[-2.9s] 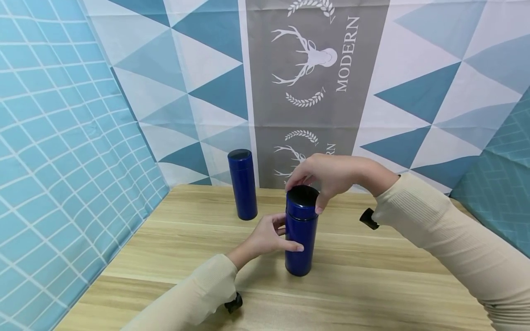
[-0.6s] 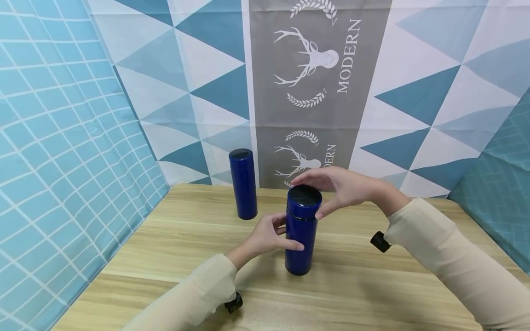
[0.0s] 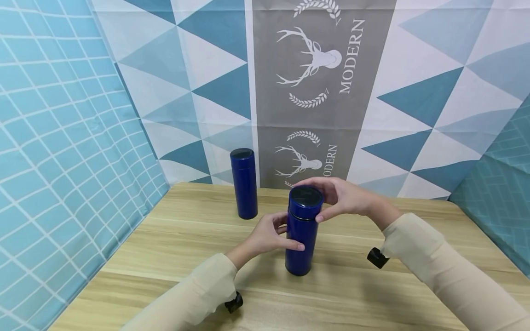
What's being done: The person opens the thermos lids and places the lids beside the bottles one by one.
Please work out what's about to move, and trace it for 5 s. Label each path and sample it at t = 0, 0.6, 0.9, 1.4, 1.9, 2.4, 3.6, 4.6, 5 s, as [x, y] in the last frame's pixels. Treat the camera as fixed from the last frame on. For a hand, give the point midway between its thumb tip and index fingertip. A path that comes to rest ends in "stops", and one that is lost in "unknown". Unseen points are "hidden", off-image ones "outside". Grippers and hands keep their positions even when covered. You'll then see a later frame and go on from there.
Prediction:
blue thermos bottle: [300, 246] [300, 246] [300, 246] [301, 244] [301, 241] [301, 241] [273, 219] [236, 212] [227, 211]
blue thermos lid with black top: [306, 201] [305, 201] [305, 201] [307, 192] [317, 176] [327, 172] [345, 199] [355, 219] [359, 229]
left hand: [298, 231] [298, 232] [299, 233] [298, 231] [298, 232] [297, 232] [267, 210] [226, 204] [217, 203]
right hand: [302, 204] [302, 206] [303, 205] [304, 195] [313, 180] [325, 176] [344, 200] [351, 219] [355, 230]

